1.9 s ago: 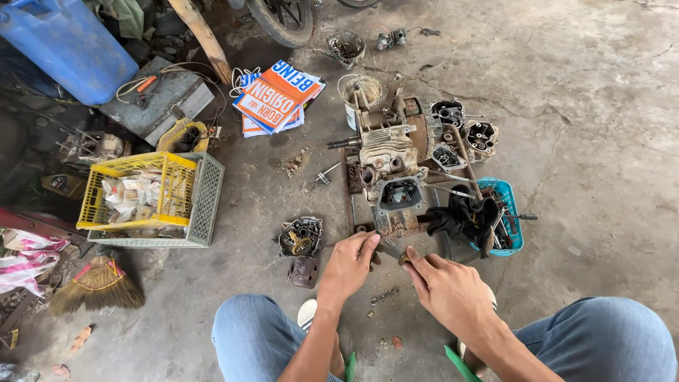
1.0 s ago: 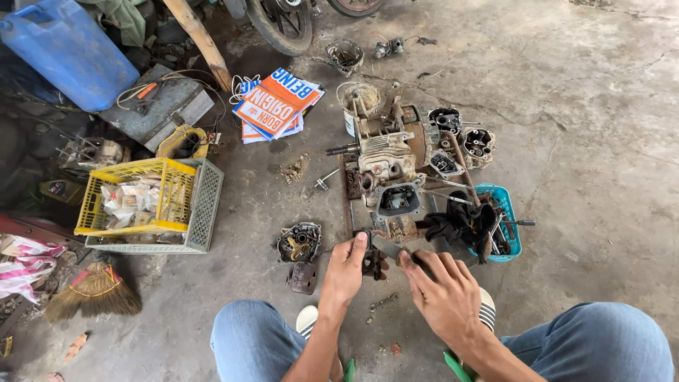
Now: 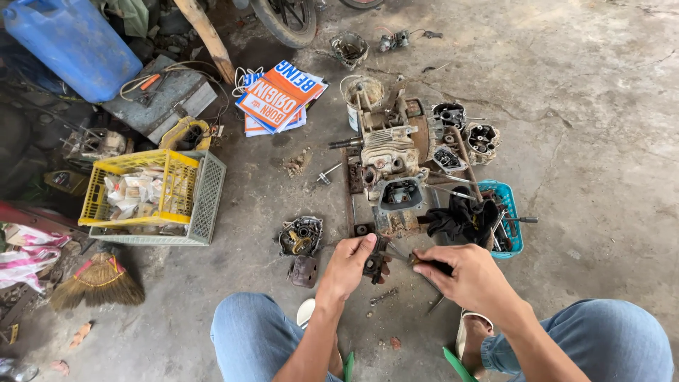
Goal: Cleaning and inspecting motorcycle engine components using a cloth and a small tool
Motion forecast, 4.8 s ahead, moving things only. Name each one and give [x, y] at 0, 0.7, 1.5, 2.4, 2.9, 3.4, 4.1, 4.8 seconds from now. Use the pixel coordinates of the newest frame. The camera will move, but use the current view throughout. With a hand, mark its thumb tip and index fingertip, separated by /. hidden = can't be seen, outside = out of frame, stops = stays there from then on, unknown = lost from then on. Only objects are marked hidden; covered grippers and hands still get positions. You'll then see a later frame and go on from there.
small black engine part: [376, 261] [371, 281] [361, 250] [375, 251] [377, 255] [375, 258] [377, 247] [375, 247]
black-handled knife: [426, 262] [402, 259] [444, 236] [414, 268] [410, 277] [410, 274] [407, 276] [404, 263]
left hand: [373, 239]/[374, 260] [377, 255]/[371, 280] [359, 231]/[354, 253] [367, 229]/[385, 256] [372, 236]/[389, 245] [373, 239]/[387, 241] [378, 247]/[389, 236] [367, 233]/[385, 231]
right hand: [419, 273]/[421, 261] [403, 265]/[399, 256] [446, 260]/[442, 238] [418, 287]/[418, 258] [412, 294]/[404, 266] [413, 292]/[406, 270] [409, 280]/[395, 274] [408, 279]/[414, 253]

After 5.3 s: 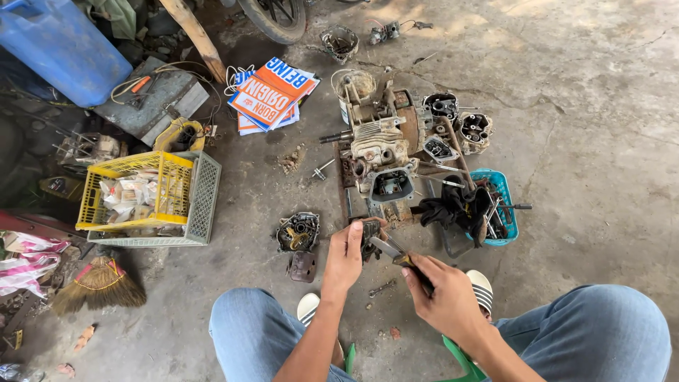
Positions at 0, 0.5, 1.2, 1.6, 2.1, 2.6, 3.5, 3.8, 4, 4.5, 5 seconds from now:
small black engine part: [369, 240] [371, 243] [374, 250] [374, 250] [377, 265] [377, 270] [366, 240] [369, 242] [377, 256] [372, 253] [351, 238]
left hand: [359, 222]/[383, 223] [365, 225]/[379, 228] [363, 226]/[382, 243] [365, 225]/[387, 234] [378, 235]/[358, 261] [381, 241]/[361, 262] [356, 223]/[375, 222] [364, 225]/[382, 227] [390, 239]/[383, 254] [379, 228]/[377, 257] [340, 216]/[352, 216]
right hand: [410, 275]/[405, 260] [403, 269]/[399, 281] [397, 269]/[394, 279] [410, 275]/[409, 274] [416, 275]/[428, 297] [419, 277]/[427, 285] [415, 274]/[412, 267] [411, 281]/[417, 277] [414, 270]/[410, 251] [422, 278]/[408, 255] [415, 271]/[416, 259]

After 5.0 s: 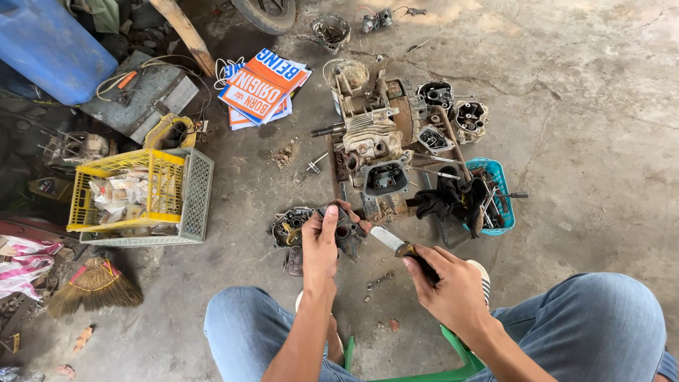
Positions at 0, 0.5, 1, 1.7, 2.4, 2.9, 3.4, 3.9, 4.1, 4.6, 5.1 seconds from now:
small black engine part: [346, 230] [345, 230] [348, 227] [368, 236] [359, 210] [372, 219] [366, 223] [369, 223] [364, 221] [362, 226] [357, 233]
black-handled knife: [407, 251] [395, 255] [394, 257] [416, 234] [426, 228] [405, 241] [408, 244] [397, 242] [390, 242] [388, 237] [397, 260]
left hand: [333, 209]/[346, 208] [336, 210]/[349, 212] [350, 213]/[360, 215] [357, 217]/[382, 214] [361, 220]/[352, 212] [376, 235]/[367, 238] [359, 215]/[366, 218] [358, 212]/[366, 214] [352, 210]/[358, 211] [349, 208]/[361, 216] [348, 212]/[357, 219]
right hand: [411, 262]/[411, 250] [403, 263]/[400, 244] [402, 265]/[404, 248] [415, 242]/[425, 230] [425, 234]/[418, 236] [410, 248]/[415, 231] [416, 250]/[420, 226] [413, 260]/[408, 229] [408, 263]/[400, 230] [414, 259]/[395, 237] [419, 273]/[405, 248]

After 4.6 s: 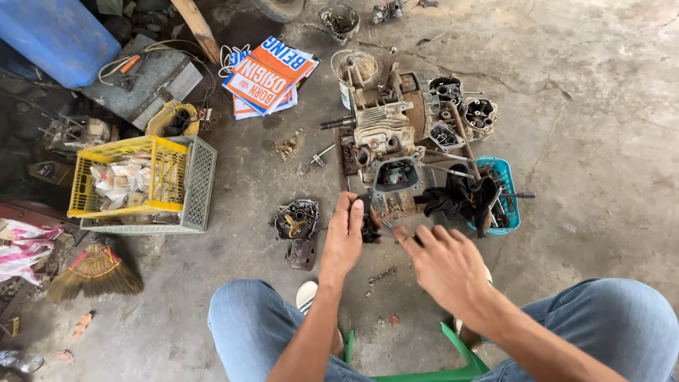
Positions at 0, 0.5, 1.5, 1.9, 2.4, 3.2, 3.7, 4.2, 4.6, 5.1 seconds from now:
small black engine part: [368, 219] [364, 226] [364, 229] [360, 220] [369, 224] [363, 224] [361, 215] [365, 224] [365, 225] [354, 215]
black-handled knife: [395, 231] [405, 254] [394, 245] [412, 249] [400, 251] [434, 224] [417, 233] [401, 245] [406, 247] [423, 224]
left hand: [356, 200]/[368, 209] [356, 205]/[365, 212] [355, 206]/[371, 214] [350, 201]/[359, 206] [366, 212]/[366, 215] [375, 228]/[367, 218] [353, 207]/[359, 210] [356, 210]/[364, 215] [359, 212]/[365, 215] [341, 205]/[344, 199]
right hand: [420, 255]/[402, 231] [426, 268]/[413, 243] [408, 249]/[402, 242] [417, 257]/[415, 237] [407, 261]/[410, 244] [434, 236]/[429, 227] [418, 241]/[415, 227] [413, 256]/[411, 235] [411, 255]/[410, 257] [429, 235]/[426, 203]

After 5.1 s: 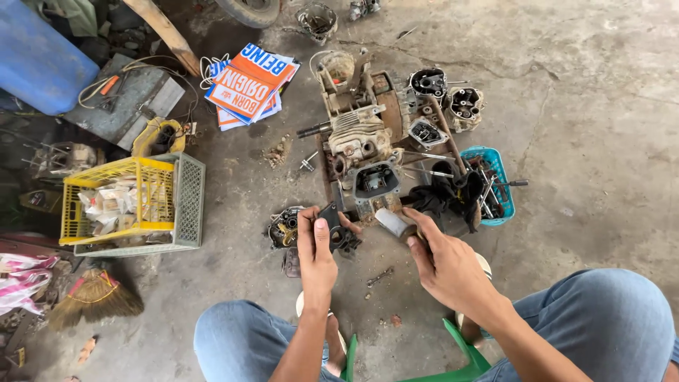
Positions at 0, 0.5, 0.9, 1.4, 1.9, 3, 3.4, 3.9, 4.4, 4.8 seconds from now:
small black engine part: [336, 229] [333, 236] [352, 250] [356, 247] [346, 254] [388, 257] [358, 242] [383, 258] [386, 248] [388, 239]
black-handled knife: [407, 232] [392, 291] [395, 278] [389, 266] [382, 264] [417, 243] [413, 254] [402, 271] [453, 220] [443, 225]
black cloth: [443, 198] [443, 198] [443, 198] [443, 198] [443, 198] [443, 198] [443, 198] [443, 198] [443, 198] [442, 212]
left hand: [321, 221]/[325, 215] [335, 241]/[314, 243] [352, 249]/[340, 256] [356, 241]/[342, 248] [351, 247]/[343, 265] [390, 249]/[390, 262] [354, 232]/[348, 235] [369, 235]/[369, 242] [392, 247]/[391, 233] [384, 235]/[390, 231]
right hand: [414, 243]/[408, 211] [381, 265]/[369, 270] [382, 283]/[390, 268] [384, 274]/[386, 259] [372, 272]/[380, 270] [406, 235]/[400, 249] [392, 242]/[386, 247] [387, 257]/[387, 262] [431, 219]/[441, 226] [432, 237]/[432, 223]

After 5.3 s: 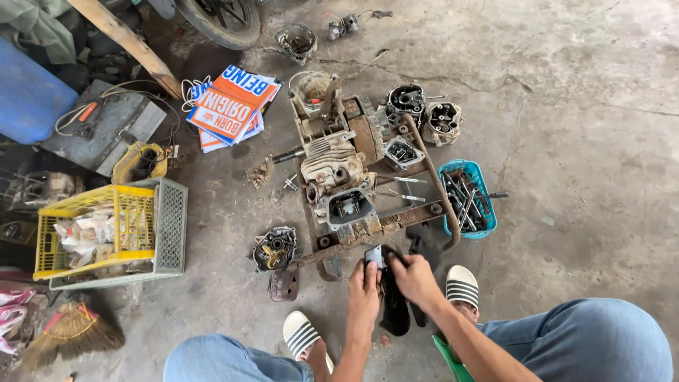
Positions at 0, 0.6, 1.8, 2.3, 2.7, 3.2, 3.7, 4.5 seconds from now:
small black engine part: [375, 259] [373, 273] [360, 259] [368, 260] [372, 263] [369, 255] [364, 254] [357, 254]
black-handled knife: [412, 294] [403, 254] [402, 273] [421, 263] [412, 258] [404, 252] [402, 260] [406, 263]
black cloth: [397, 292] [397, 292] [380, 272] [390, 268] [388, 273] [384, 259] [379, 257] [380, 262]
left hand: [371, 263]/[380, 267] [373, 272]/[378, 270] [372, 265]/[352, 242] [364, 265]/[368, 258] [356, 251]/[382, 256] [355, 248]/[359, 247] [352, 247]/[349, 238] [341, 253]/[338, 240]
right hand: [393, 261]/[392, 274] [380, 265]/[379, 249] [371, 261]/[377, 260] [397, 230]/[399, 237] [387, 238]/[386, 236] [367, 259]/[379, 247] [372, 263]/[377, 240] [378, 258]/[379, 260]

